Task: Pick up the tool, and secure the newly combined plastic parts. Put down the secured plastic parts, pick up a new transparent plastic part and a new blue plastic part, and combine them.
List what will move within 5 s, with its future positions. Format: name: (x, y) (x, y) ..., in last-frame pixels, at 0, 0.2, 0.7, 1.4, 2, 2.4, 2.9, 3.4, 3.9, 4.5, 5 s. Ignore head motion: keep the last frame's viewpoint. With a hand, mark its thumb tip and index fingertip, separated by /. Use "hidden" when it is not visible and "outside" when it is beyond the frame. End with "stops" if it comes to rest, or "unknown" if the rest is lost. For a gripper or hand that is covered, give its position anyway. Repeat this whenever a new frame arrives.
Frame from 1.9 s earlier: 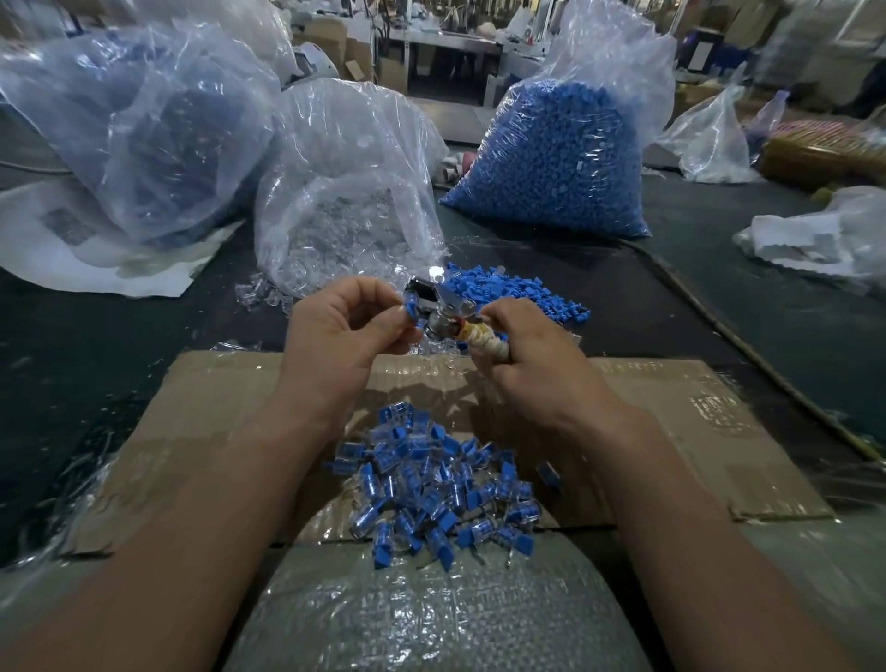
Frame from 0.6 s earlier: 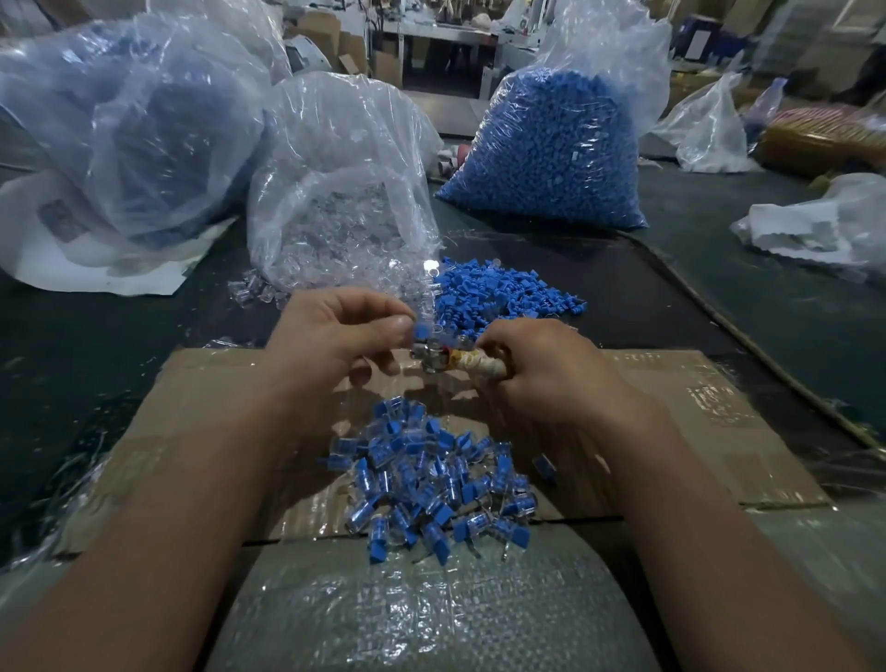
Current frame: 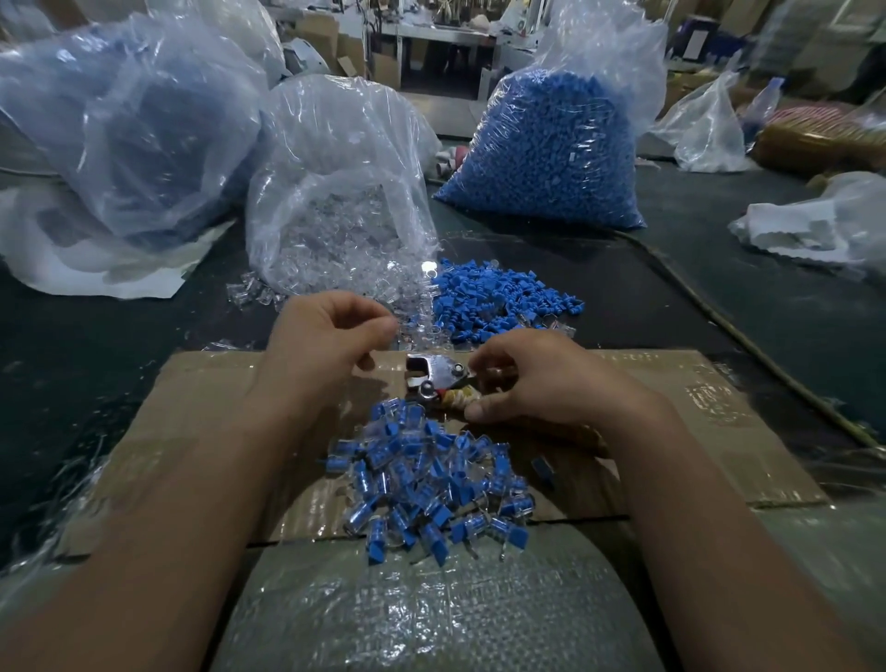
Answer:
small transparent plastic part: hidden hidden hidden (389, 324) (408, 328) (409, 329) (414, 330) (413, 330) (414, 331) (417, 333) (428, 339)
small blue plastic part: hidden hidden hidden hidden hidden hidden hidden hidden hidden (449, 315) (436, 335)
left hand: (393, 323)/(394, 326) (360, 316)/(368, 288) (356, 329)/(368, 316) (381, 319)/(387, 315) (406, 320)/(405, 322) (407, 322)/(406, 325) (412, 325)/(411, 328) (411, 326)/(411, 326) (413, 329)/(413, 329) (412, 331)/(416, 324) (426, 341)/(433, 333)
right hand: (454, 411)/(456, 360) (451, 397)/(459, 361) (450, 393)/(460, 360) (472, 347)/(477, 345) (477, 334)/(484, 318) (486, 336)/(483, 325) (481, 331)/(478, 329) (469, 332)/(465, 310) (462, 342)/(468, 341) (444, 322)/(441, 308) (433, 341)/(436, 332)

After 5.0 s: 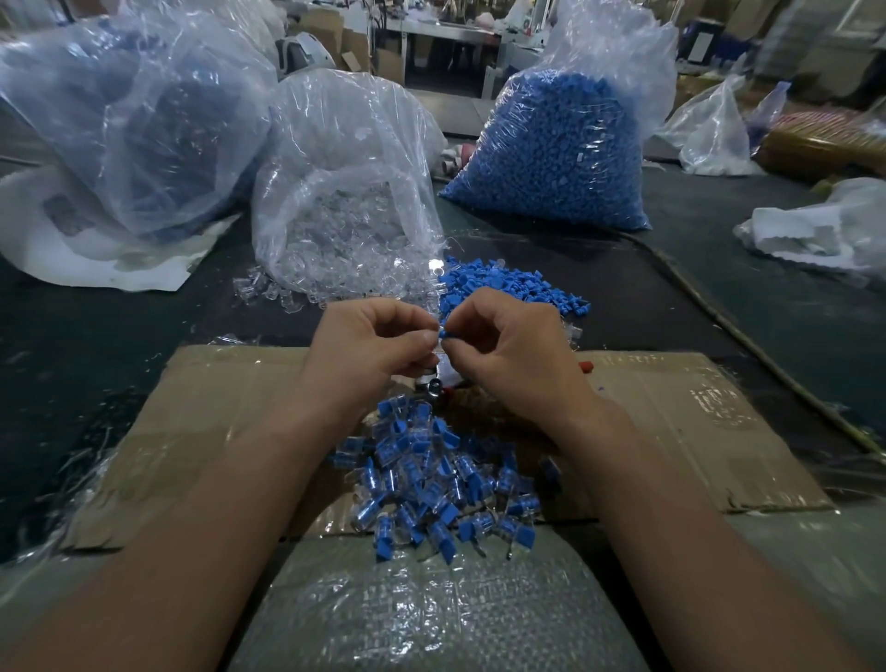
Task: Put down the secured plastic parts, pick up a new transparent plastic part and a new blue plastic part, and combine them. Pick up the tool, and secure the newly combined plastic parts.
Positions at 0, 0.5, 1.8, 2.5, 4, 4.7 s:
metal pliers with yellow-wrapped handle: (486, 394) (486, 394) (486, 394) (486, 394) (473, 321) (470, 324)
small transparent plastic part: (435, 337) (435, 332) (437, 342) (416, 326) (410, 300) (407, 301)
small blue plastic part: (443, 333) (442, 326) (443, 341) (418, 316) (402, 295) (398, 294)
left hand: (433, 339)/(441, 330) (436, 338)/(442, 329) (436, 351)/(438, 343) (412, 322)/(412, 318) (394, 300)/(396, 293) (387, 302)/(391, 296)
right hand: (440, 339)/(443, 330) (434, 335)/(432, 310) (435, 350)/(429, 318) (508, 436)/(486, 357) (473, 343)/(480, 327) (467, 350)/(478, 343)

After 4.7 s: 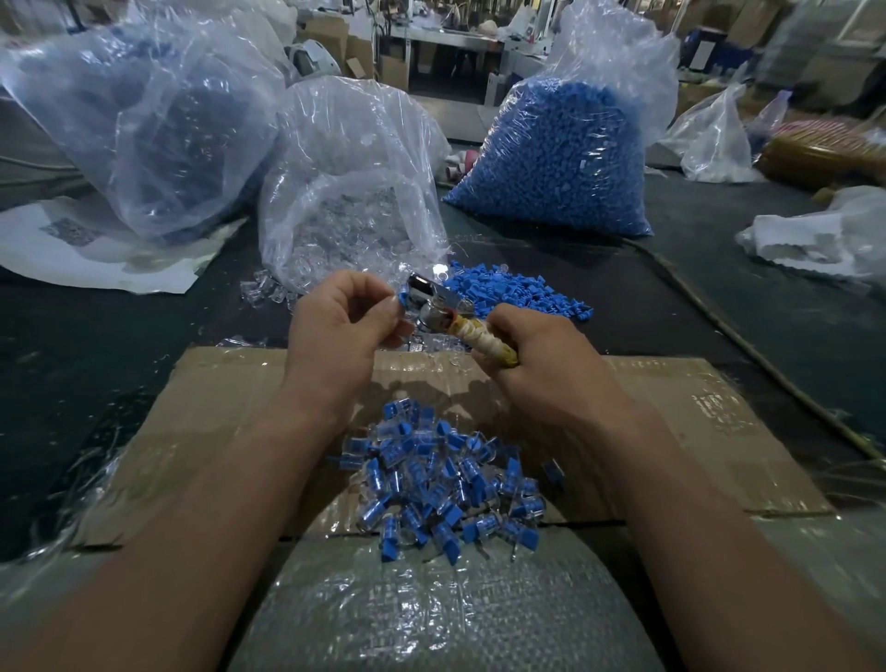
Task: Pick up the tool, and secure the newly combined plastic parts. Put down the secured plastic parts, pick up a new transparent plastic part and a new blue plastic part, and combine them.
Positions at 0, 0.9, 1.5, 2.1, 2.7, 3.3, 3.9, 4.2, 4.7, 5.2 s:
metal pliers with yellow-wrapped handle: (475, 328) (484, 386) (484, 399) stops
small transparent plastic part: (413, 305) (442, 403) hidden hidden hidden hidden hidden hidden hidden hidden
small blue plastic part: (404, 298) (450, 406) hidden hidden hidden hidden hidden hidden hidden hidden
small transparent plastic part: hidden hidden hidden hidden (405, 325) (412, 325) (414, 325) (413, 322) (429, 335) (432, 342)
small blue plastic part: hidden hidden hidden hidden hidden hidden hidden (501, 309) (436, 332) (438, 339)
left hand: (393, 306)/(398, 300) (446, 394)/(443, 391) (389, 319)/(392, 297) (390, 305)/(396, 298) (395, 333)/(396, 314) (404, 335)/(403, 312) (405, 336)/(401, 320) (402, 327)/(402, 317) (433, 340)/(429, 327) (436, 345)/(439, 333)
right hand: (471, 354)/(483, 347) (466, 428)/(465, 373) (492, 334)/(495, 337) (521, 316)/(523, 328) (488, 329)/(487, 330) (476, 343)/(474, 337) (485, 345)/(476, 332) (507, 312)/(493, 291) (442, 338)/(438, 316) (439, 346)/(436, 323)

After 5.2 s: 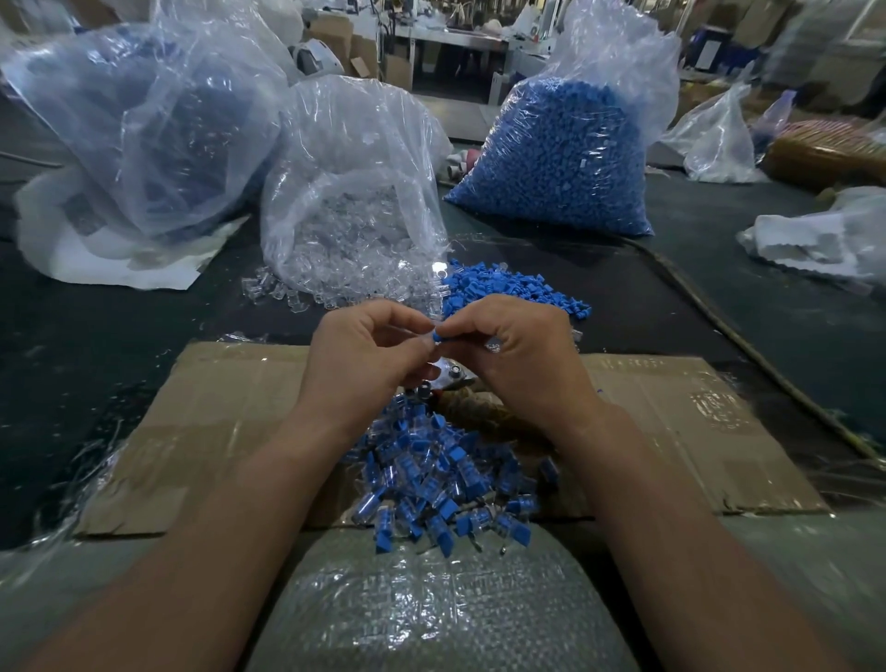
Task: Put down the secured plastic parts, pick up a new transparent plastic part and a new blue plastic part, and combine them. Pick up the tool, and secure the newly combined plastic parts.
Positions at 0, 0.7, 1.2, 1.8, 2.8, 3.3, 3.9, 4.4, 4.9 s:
metal pliers with yellow-wrapped handle: (480, 396) (480, 396) (480, 396) (480, 396) (480, 396) (481, 394) (498, 327) (483, 328) (481, 331)
small transparent plastic part: (431, 339) (435, 336) (434, 335) (436, 338) (423, 329) (417, 324) (410, 318) stops
small blue plastic part: (436, 337) (439, 332) (438, 331) (439, 334) (423, 320) (416, 314) (405, 308) (401, 301) (404, 307)
left hand: (435, 343)/(437, 330) (433, 332)/(434, 325) (431, 333)/(429, 328) (433, 340)/(432, 331) (418, 325)/(415, 321) (407, 321)/(407, 315) (396, 316)/(398, 308) (393, 307)/(397, 299) (396, 311)/(404, 304)
right hand: (438, 344)/(435, 321) (430, 344)/(440, 319) (435, 339)/(434, 311) (439, 341)/(433, 309) (465, 366)/(466, 320) (497, 413)/(475, 361) (503, 337)/(506, 328) (480, 349)/(477, 315) (478, 348)/(484, 335)

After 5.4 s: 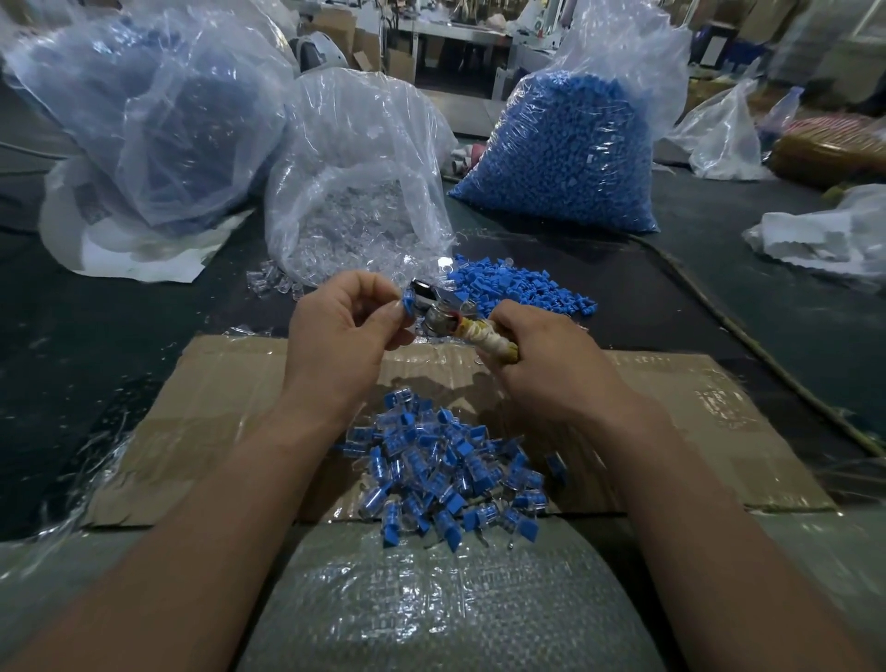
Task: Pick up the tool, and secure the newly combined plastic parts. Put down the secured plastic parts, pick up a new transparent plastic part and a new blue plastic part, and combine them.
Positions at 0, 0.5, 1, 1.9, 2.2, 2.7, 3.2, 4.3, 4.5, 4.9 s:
metal pliers with yellow-wrapped handle: (480, 330) (479, 328) (493, 368) (500, 386) stops
small transparent plastic part: (417, 306) (413, 304) (448, 372) hidden hidden hidden hidden hidden hidden hidden
small blue plastic part: (408, 302) (406, 296) (455, 377) hidden hidden hidden hidden hidden hidden hidden
small transparent plastic part: hidden hidden hidden hidden hidden (404, 321) (412, 318) (438, 323) (445, 328) (452, 328)
left hand: (401, 307)/(409, 299) (394, 300)/(404, 294) (447, 373)/(449, 366) (453, 305)/(443, 305) (436, 321)/(438, 315) (395, 323)/(408, 309) (407, 327)/(411, 309) (434, 326)/(436, 313) (445, 332)/(445, 321) (450, 336)/(452, 326)
right hand: (481, 352)/(487, 340) (487, 355)/(472, 337) (480, 395)/(492, 357) (522, 313)/(524, 326) (532, 310)/(537, 324) (535, 310)/(541, 326) (528, 318)/(541, 333) (455, 319)/(452, 312) (453, 323)/(449, 313) (437, 335)/(443, 311)

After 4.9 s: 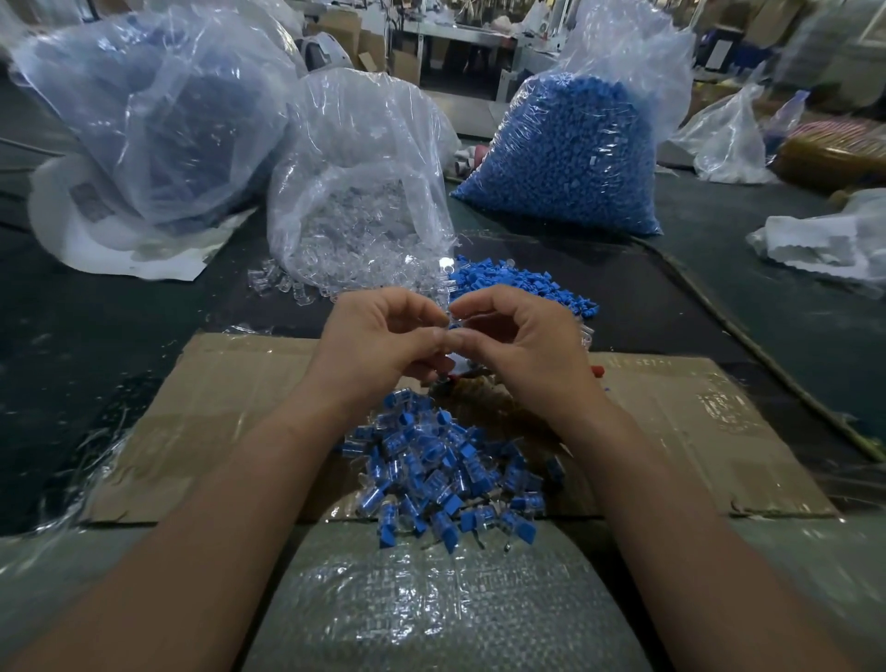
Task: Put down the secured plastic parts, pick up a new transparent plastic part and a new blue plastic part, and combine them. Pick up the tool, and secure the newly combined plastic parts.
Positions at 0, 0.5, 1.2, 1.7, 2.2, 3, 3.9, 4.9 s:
metal pliers with yellow-wrapped handle: (497, 388) (497, 388) (497, 388) (497, 388) (497, 388) (509, 323) (491, 324) (486, 328)
small transparent plastic part: (450, 328) (445, 327) (449, 332) (448, 335) (439, 323) (427, 310) stops
small blue plastic part: (455, 323) (449, 324) (455, 331) (454, 335) (436, 313) (421, 300) stops
left hand: (448, 337)/(450, 327) (442, 330)/(441, 327) (442, 334)/(447, 329) (448, 342)/(448, 336) (428, 320)/(426, 317) (413, 308)/(413, 302) (411, 304)/(416, 299) (405, 303)/(413, 299)
right hand: (435, 336)/(441, 312) (437, 348)/(433, 310) (450, 343)/(450, 293) (444, 349)/(437, 305) (507, 428)/(494, 357) (515, 335)/(517, 334) (483, 351)/(486, 330) (482, 352)/(489, 342)

